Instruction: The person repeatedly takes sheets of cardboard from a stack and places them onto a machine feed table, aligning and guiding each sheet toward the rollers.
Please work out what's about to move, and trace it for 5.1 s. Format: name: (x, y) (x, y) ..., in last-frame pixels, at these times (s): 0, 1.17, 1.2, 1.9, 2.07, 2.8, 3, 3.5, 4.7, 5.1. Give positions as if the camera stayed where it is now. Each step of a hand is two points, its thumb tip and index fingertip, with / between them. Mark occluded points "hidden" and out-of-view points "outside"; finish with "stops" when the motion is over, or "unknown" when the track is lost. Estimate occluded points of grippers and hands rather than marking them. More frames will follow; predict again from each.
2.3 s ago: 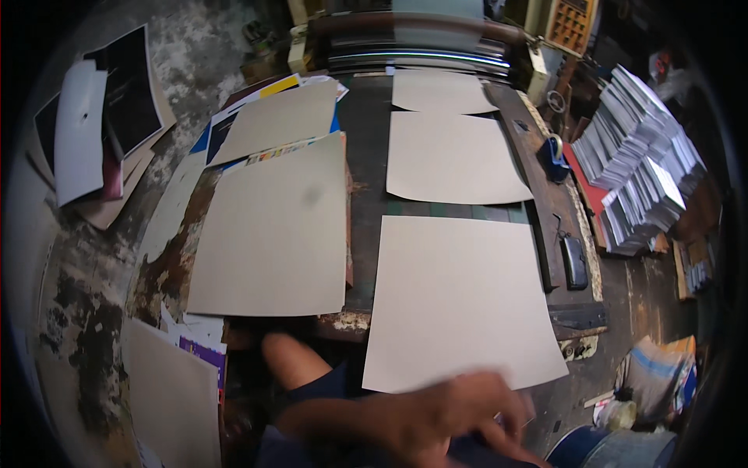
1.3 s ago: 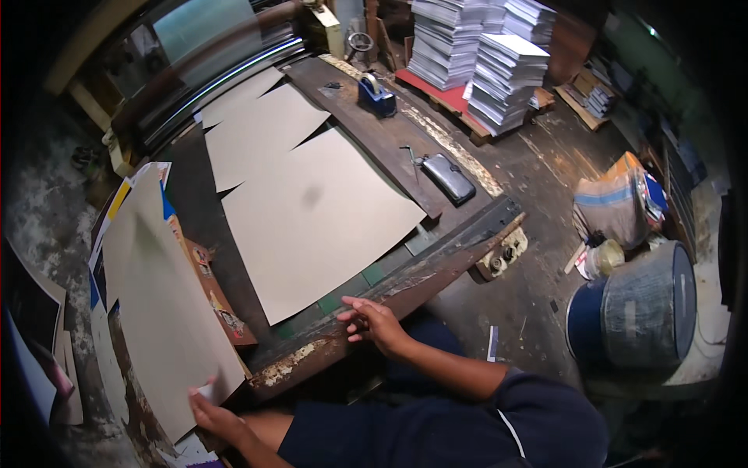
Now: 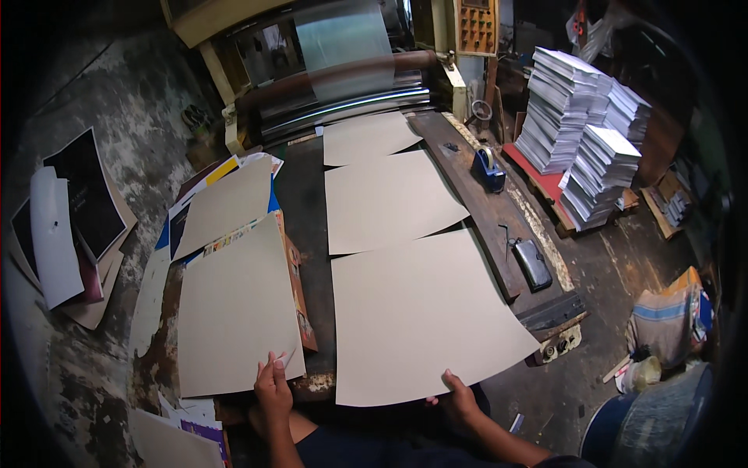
beige cardboard sheet: (415, 322) (396, 245) (394, 244) (346, 133) stops
beige cardboard sheet: (236, 316) (232, 314) (230, 315) (365, 303) (399, 323) (400, 286) (388, 274) (337, 154) stops
beige cardboard sheet: hidden hidden hidden (225, 318) (225, 318) (227, 314) (224, 312) (396, 336) (367, 329) (384, 287)
left hand: (277, 361)/(282, 355) (289, 363)/(288, 359) (288, 364)/(285, 361) (338, 397)/(333, 378) (320, 389)/(299, 360) (246, 355)/(260, 351) (266, 358)/(277, 364) (318, 377)/(297, 355) (294, 363)/(281, 353) (294, 369)/(286, 358)
right hand: (447, 371)/(431, 379) (412, 237)/(425, 222) (413, 236)/(427, 220) (404, 356)/(402, 365) (416, 378)/(412, 386) (414, 340)/(404, 349) (414, 328)/(405, 330) (436, 380)/(429, 390) (437, 367)/(426, 376) (427, 316)/(418, 324)

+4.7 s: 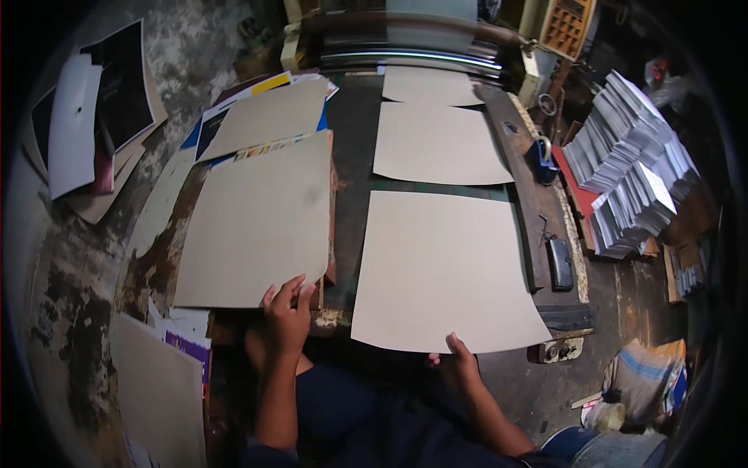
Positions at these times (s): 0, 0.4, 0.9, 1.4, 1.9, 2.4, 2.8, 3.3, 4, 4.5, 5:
beige cardboard sheet: (444, 269) (451, 228) (446, 196) (427, 79) stops
beige cardboard sheet: (257, 228) (261, 222) (258, 213) (313, 207) (453, 279) (454, 246) (450, 215) (425, 123) stops
beige cardboard sheet: hidden hidden hidden (257, 220) (257, 220) (257, 220) (259, 214) (403, 236) (451, 301) (449, 252) (426, 167)
beige cardboard sheet: hidden hidden hidden hidden hidden hidden hidden (235, 229) (262, 217) (249, 208) (395, 270)
left hand: (311, 290)/(300, 276) (309, 297)/(303, 283) (291, 283)/(291, 269) (304, 302)/(295, 283) (332, 264)/(321, 229) (329, 308)/(314, 266) (261, 270)/(278, 271) (347, 327)/(352, 328) (296, 285)/(299, 272) (256, 285)/(242, 264) (363, 366)/(367, 346)
right hand: (454, 333)/(438, 340) (458, 279)/(444, 284) (450, 252)/(443, 254) (444, 270)/(429, 265) (439, 340)/(429, 348) (446, 308)/(434, 314) (448, 275)/(440, 280) (441, 303)/(430, 305) (445, 373)/(428, 377) (457, 317)/(444, 323) (463, 326)/(457, 329)

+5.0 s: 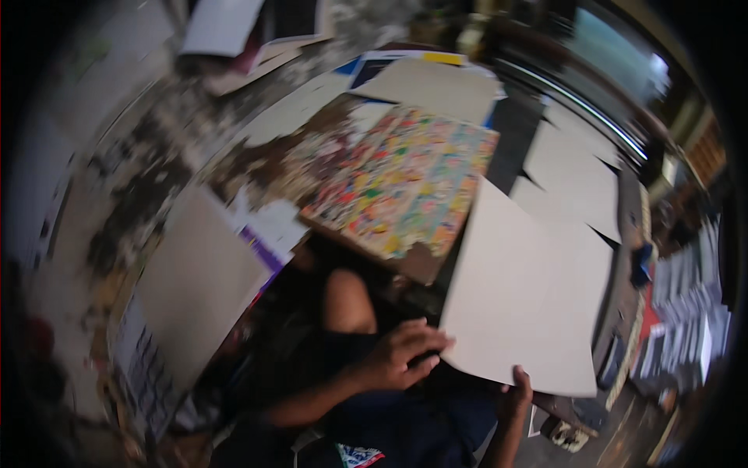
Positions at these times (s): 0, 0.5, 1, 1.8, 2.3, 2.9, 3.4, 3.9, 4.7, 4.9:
beige cardboard sheet: (526, 292) (521, 329) (546, 348) (525, 300) (591, 200) stops
stack of beige cardboard sheets: (196, 287) (196, 287) (201, 280) (201, 306) (228, 344) (329, 205) (390, 178) (413, 185) (422, 181) (422, 181)
beige cardboard sheet: hidden hidden hidden hidden hidden hidden hidden (418, 184) (553, 231) (555, 266)
left hand: (434, 359)/(449, 344) (220, 302)/(250, 295) (216, 297)/(225, 295) (217, 354)/(225, 348) (226, 429)/(233, 414) (229, 284)/(227, 274) (288, 216)/(274, 216) (446, 273)/(445, 229) (471, 320)/(473, 301) (437, 295)/(444, 252)
right hand: (518, 368)/(511, 368) (496, 398)/(489, 396) (476, 402)/(458, 398) (505, 364)/(495, 355) (262, 320)/(272, 313) (410, 205)/(416, 197) (461, 181)/(471, 184) outside (520, 300)/(511, 300) (508, 312)/(498, 314)

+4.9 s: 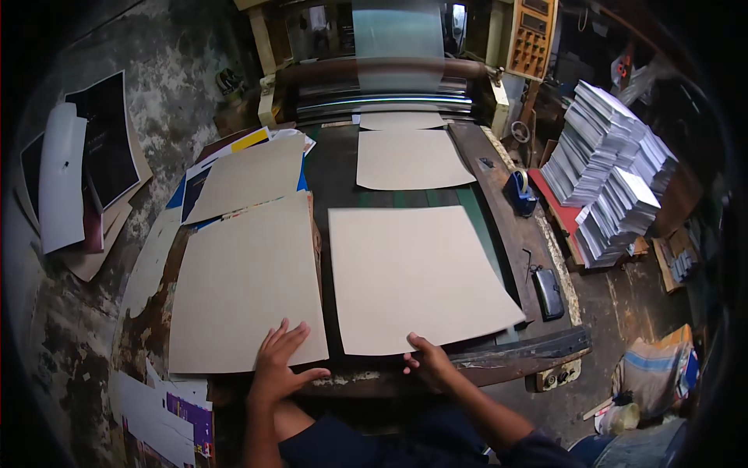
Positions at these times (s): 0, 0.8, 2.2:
beige cardboard sheet: (415, 278) (428, 205) (412, 159)
beige cardboard sheet: (248, 290) (249, 278) (427, 247)
left hand: (328, 371)/(311, 333) (267, 328)/(281, 328) (246, 338)/(261, 330)
right hand: (410, 336)/(405, 341) (421, 239)/(410, 246) (426, 295)/(417, 301)

